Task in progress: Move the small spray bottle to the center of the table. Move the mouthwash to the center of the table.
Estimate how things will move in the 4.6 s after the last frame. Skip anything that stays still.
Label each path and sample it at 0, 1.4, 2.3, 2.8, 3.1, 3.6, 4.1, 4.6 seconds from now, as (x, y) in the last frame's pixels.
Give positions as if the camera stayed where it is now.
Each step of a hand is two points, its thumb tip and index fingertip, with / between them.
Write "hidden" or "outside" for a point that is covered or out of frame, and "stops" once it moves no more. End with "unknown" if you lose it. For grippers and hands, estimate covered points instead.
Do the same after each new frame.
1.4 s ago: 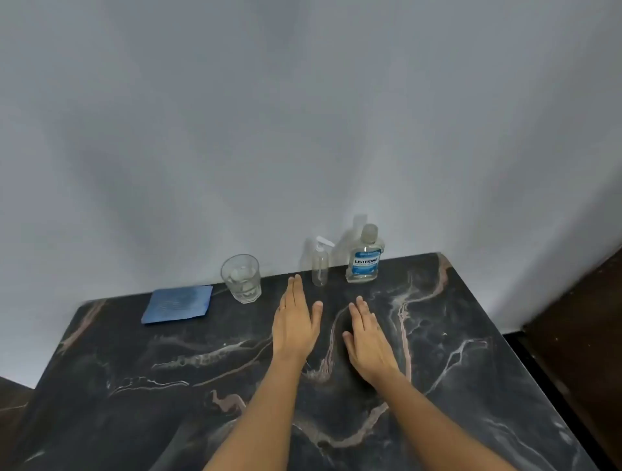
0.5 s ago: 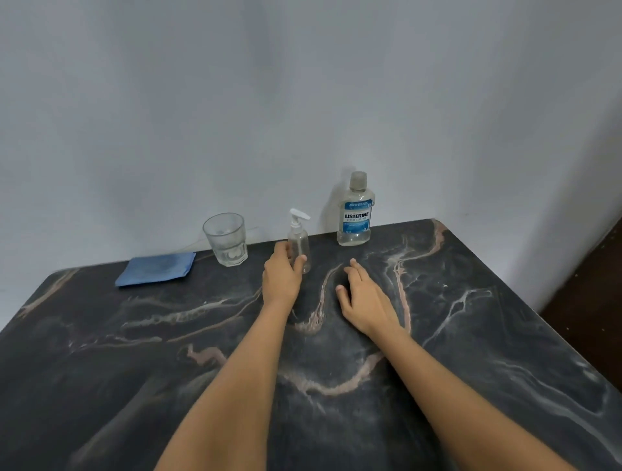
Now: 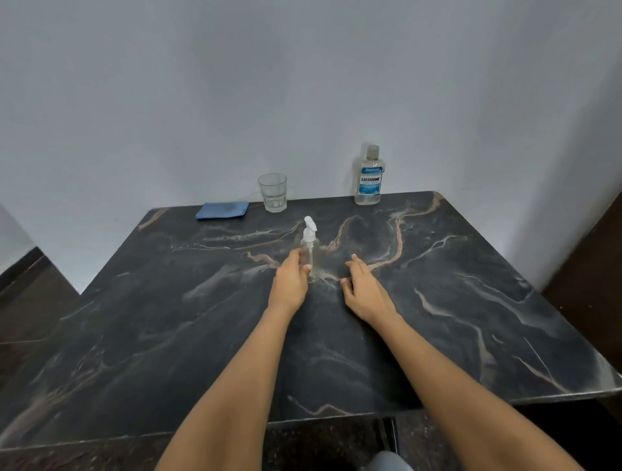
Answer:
small clear plastic bottle: (310, 262) (309, 269) (309, 269) (309, 269) (309, 269) (315, 291) (309, 320) (311, 312)
white pump nozzle with tube: (309, 230) (308, 238) (308, 238) (308, 238) (308, 238) (314, 261) (311, 287) (309, 283)
Listerine mouthwash bottle: (369, 181) (369, 181) (383, 209) (399, 254) (399, 256) (402, 269) stops
translucent mouthwash cap: (373, 151) (373, 151) (387, 178) (404, 216) (404, 217) stops
left hand: (305, 265)/(304, 253) (352, 246)/(354, 245) (357, 261)/(357, 259) (320, 288)/(300, 290) (328, 282)/(288, 264) (318, 305)/(305, 291) (308, 330)/(306, 316) (308, 330)/(307, 312)
right hand: (345, 280)/(347, 263) (363, 208)/(391, 200) (363, 228)/(387, 221) (372, 272)/(403, 263) (370, 277)/(405, 263) (342, 300)/(360, 286) (295, 290)/(312, 291) (324, 299)/(324, 290)

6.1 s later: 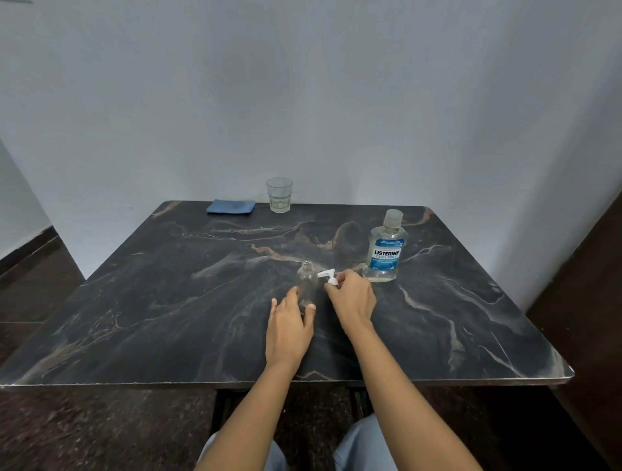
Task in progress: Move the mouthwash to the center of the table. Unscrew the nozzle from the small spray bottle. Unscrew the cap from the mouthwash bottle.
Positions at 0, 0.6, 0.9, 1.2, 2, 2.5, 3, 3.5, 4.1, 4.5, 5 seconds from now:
Listerine mouthwash bottle: (386, 253) (386, 253) (394, 263) (400, 288) (395, 290) stops
translucent mouthwash cap: (394, 218) hidden hidden hidden hidden hidden hidden hidden (406, 249) (418, 235) (439, 292)
left hand: (308, 301)/(294, 285) (313, 302)/(281, 284) (350, 319)/(331, 296) (414, 305)/(374, 269) (404, 297)/(396, 280) (405, 296)/(395, 283) (412, 300)/(400, 282) (411, 302)/(404, 283) (409, 301)/(401, 284) (408, 300)/(400, 283) (413, 299)/(380, 266)
right hand: (331, 282)/(336, 280) (382, 220)/(389, 211) (393, 230)/(390, 225) (384, 246)/(392, 245) (385, 250)/(411, 255) (377, 253)/(415, 255) (396, 240)/(412, 258) (390, 246)/(406, 257) (399, 252)/(391, 235) (423, 242)/(404, 239) (434, 300)/(440, 290)

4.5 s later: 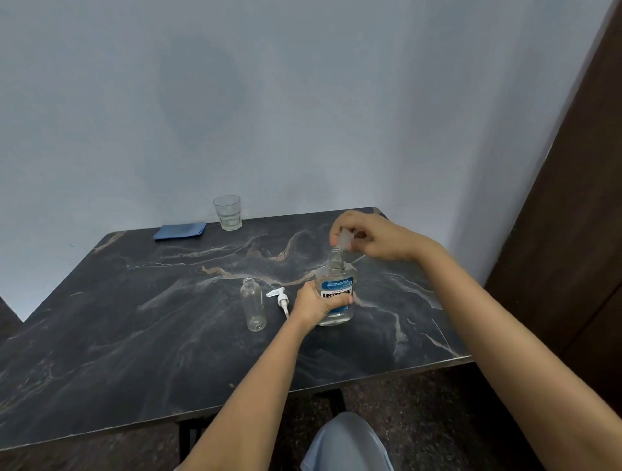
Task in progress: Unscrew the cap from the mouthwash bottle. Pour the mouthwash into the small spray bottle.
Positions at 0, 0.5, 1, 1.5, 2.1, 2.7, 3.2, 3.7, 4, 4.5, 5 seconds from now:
Listerine mouthwash bottle: (336, 293) (335, 293) (335, 293) (332, 294) (308, 295) (306, 289) (304, 285) stops
translucent mouthwash cap: (345, 239) (380, 289) (380, 300) (380, 300) (380, 300) (380, 300) (380, 300) (380, 300) (380, 300) hidden hidden
left hand: (351, 301)/(342, 286) (353, 300)/(323, 272) (282, 320)/(245, 303) (265, 318)/(249, 301) (268, 322)/(252, 301) stops
right hand: (352, 245)/(333, 244) (377, 297)/(382, 286) (375, 300)/(387, 279) (324, 307)/(332, 285) (310, 308)/(307, 278) (311, 298)/(304, 270) (312, 289)/(302, 264) (313, 287)/(301, 261) (313, 285)/(300, 258) stops

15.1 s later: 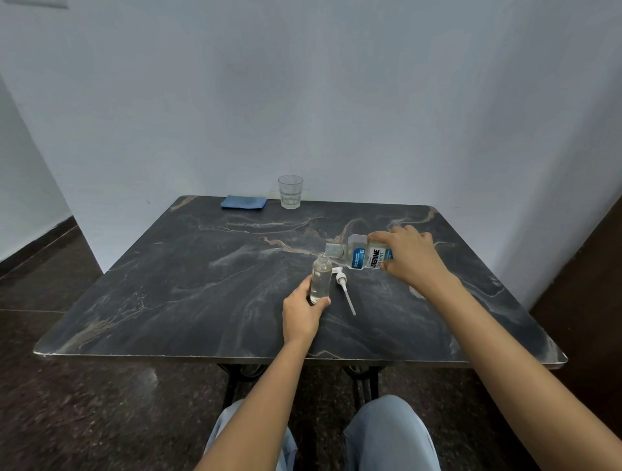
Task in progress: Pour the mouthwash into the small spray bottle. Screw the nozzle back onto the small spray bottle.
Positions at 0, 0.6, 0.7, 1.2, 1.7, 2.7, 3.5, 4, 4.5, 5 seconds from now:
white pump nozzle with tube: (341, 278) (341, 278) (341, 278) (341, 278) (341, 278) (341, 278) (347, 244) (350, 205) (327, 235) (325, 243)
Listerine mouthwash bottle: (368, 254) (368, 255) (368, 254) (368, 254) (371, 272) (403, 266) stops
left hand: (328, 301)/(320, 275) (328, 300)/(321, 277) (329, 300)/(321, 276) (328, 300)/(320, 276) (329, 300)/(318, 276) (329, 299)/(318, 278) (330, 285)/(317, 272) stops
right hand: (381, 256)/(368, 230) (381, 256)/(368, 230) (382, 255)/(369, 229) (382, 257)/(369, 231) (375, 285)/(369, 257) (398, 301)/(412, 279) (347, 250)/(348, 243) (346, 209)/(357, 207) (324, 244)/(332, 235) (321, 251)/(331, 238)

